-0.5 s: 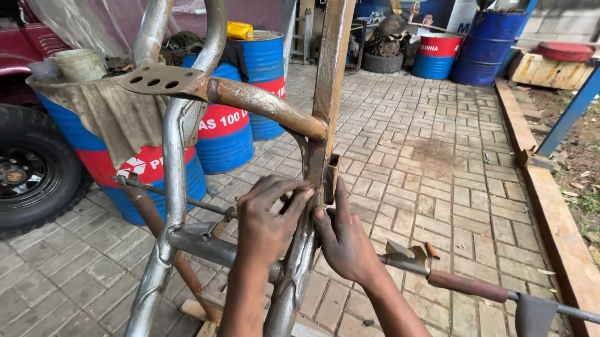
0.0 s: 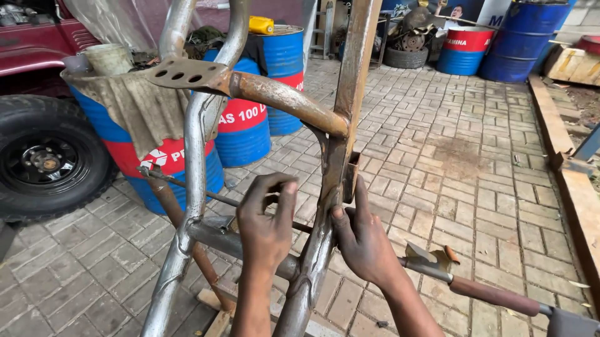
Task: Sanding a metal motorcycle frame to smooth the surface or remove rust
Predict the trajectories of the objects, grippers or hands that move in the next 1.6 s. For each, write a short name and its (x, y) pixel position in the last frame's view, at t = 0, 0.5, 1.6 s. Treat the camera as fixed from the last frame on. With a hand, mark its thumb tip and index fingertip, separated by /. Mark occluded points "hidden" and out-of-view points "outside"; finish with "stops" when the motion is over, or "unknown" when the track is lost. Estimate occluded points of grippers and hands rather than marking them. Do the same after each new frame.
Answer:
small piece of sandpaper: (288, 183) (278, 186) (322, 187)
left hand: (291, 185)/(294, 182) (275, 188)/(286, 191) (319, 193)/(321, 184)

